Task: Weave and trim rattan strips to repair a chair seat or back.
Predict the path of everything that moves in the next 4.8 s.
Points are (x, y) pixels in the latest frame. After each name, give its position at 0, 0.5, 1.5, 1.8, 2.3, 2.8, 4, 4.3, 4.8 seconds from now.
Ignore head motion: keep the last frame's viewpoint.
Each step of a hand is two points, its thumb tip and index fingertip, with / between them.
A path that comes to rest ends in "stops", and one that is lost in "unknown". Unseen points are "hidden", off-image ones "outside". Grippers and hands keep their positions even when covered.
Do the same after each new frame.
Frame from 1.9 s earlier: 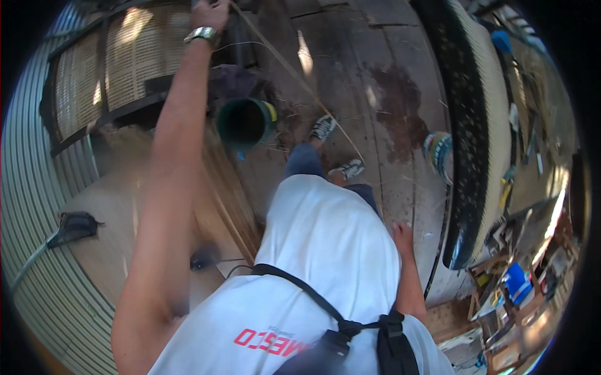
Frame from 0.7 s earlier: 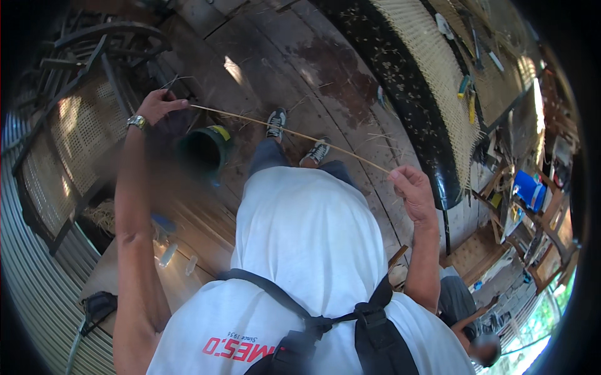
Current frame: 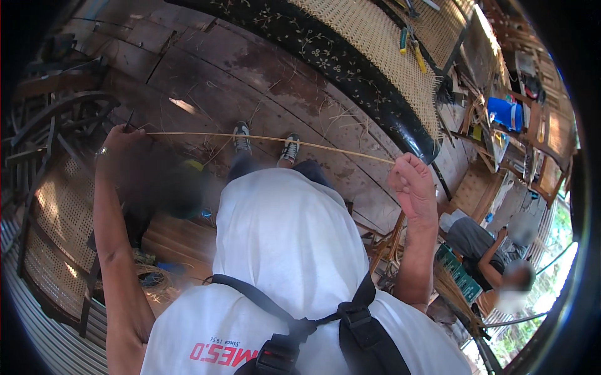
long thin rattan strip: (272, 139) (292, 133) (282, 112) (274, 122) (323, 132) (298, 121) (288, 128) (290, 129) (283, 121)
small steel knife: (130, 118) (122, 104) (110, 73) (159, 80) (310, 128) (250, 80) (156, 78) (154, 78) (150, 67)
left hand: (144, 130)/(135, 136) (135, 115)/(128, 120) (118, 87)/(114, 92) (114, 96)/(113, 92) (312, 148)/(311, 143) (282, 95)/(279, 91) (188, 79)/(187, 84) (184, 81)/(184, 84) (175, 68)/(176, 71)
right hand: (400, 162)/(399, 168) (400, 158)/(404, 170) (430, 166)/(427, 177) (397, 169)/(394, 178) (333, 137)/(336, 129) (314, 142)/(311, 146) (387, 186)/(384, 188) (385, 186)/(384, 187) (385, 191)/(384, 190)

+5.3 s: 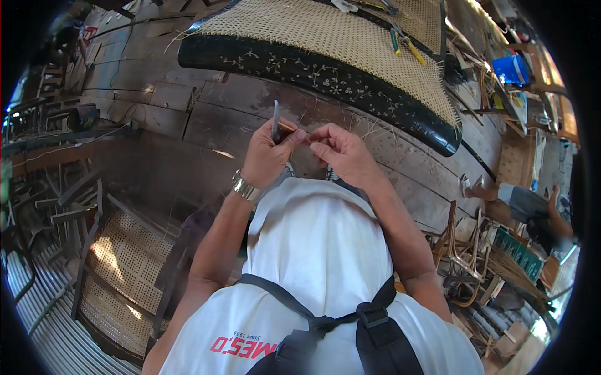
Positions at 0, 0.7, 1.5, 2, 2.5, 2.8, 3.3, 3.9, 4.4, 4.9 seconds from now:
long thin rattan strip: (308, 140) (342, 184) (422, 119) (351, 72) hidden hidden hidden hidden hidden hidden
small steel knife: (275, 120) (300, 175) (408, 124) (331, 74) (290, 56) (285, 56) (272, 52) (272, 52) (270, 49) (286, 18)
left hand: (301, 132)/(298, 133) (300, 180)/(297, 176) (417, 126)/(412, 126) (344, 76)/(340, 82) (285, 60)/(286, 55) (282, 58)/(284, 52) (280, 50)/(280, 51) (277, 52)/(280, 50) (281, 47)/(279, 47) (290, 13)/(281, 20)
right hand: (313, 150)/(309, 142) (368, 189)/(369, 186) (466, 72)/(470, 71) (333, 3)/outside outside outside outside outside outside (371, 4)/(377, 2)

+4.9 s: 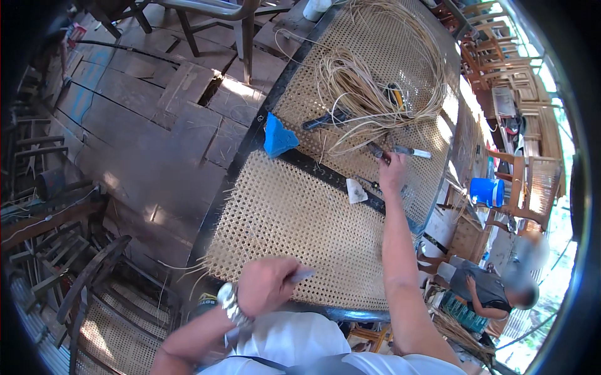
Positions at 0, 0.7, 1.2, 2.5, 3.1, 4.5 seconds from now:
small steel knife: (300, 276) (330, 131) hidden hidden hidden (393, 327)
black two-handled spokeshave: (326, 120) (326, 120) (331, 121) (287, 194) (385, 295) (406, 333)
left hand: (305, 273)/(294, 272) (320, 137)/(312, 136) (329, 131)/(315, 127) (285, 212)/(270, 215) (372, 289)/(365, 282) (395, 334)/(389, 332)
right hand: (379, 158)/(386, 155) (375, 166)/(382, 166) (375, 163)/(381, 165) (372, 239)/(375, 236) (390, 292)/(392, 287) (400, 332)/(394, 332)

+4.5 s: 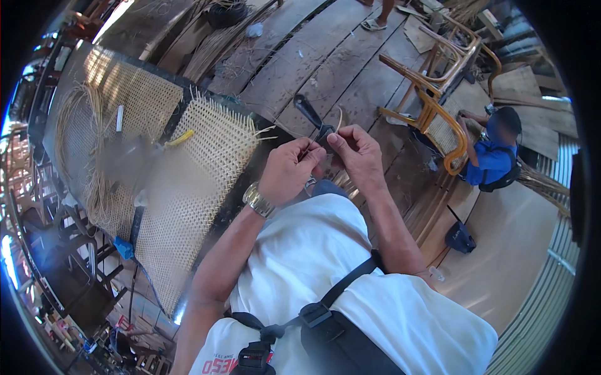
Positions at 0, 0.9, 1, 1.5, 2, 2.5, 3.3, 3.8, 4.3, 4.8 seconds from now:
long thin rattan strip: (338, 122) (325, 124) (322, 126) (328, 209) (340, 229) (354, 215) (366, 202) (365, 201) (360, 192) (370, 208)
small steel knife: (304, 153) (301, 159) (301, 165) (301, 264) (329, 239) (351, 243) (365, 232) (364, 226) (362, 221) (360, 277)
black two-handled spokeshave: (322, 131) (305, 140) (303, 147) (340, 163) (331, 232) (352, 209) (367, 191) (364, 190) (368, 219) (368, 199)
left hand: (323, 151)/(321, 157) (313, 154)/(312, 164) (317, 162)/(314, 174) (314, 260)/(313, 262) (342, 240)/(336, 233) (357, 233)/(359, 233) (371, 221)/(371, 222) (373, 220)/(372, 217) (368, 208)/(370, 214) (374, 228)/(376, 236)
right hand: (330, 134)/(335, 139) (318, 141)/(329, 146) (317, 147)/(327, 151) (341, 150)/(353, 154) (335, 217)/(343, 216) (350, 199)/(356, 196) (359, 181)/(367, 179) (356, 179)/(362, 176) (362, 203)/(370, 200) (359, 186)/(369, 184)

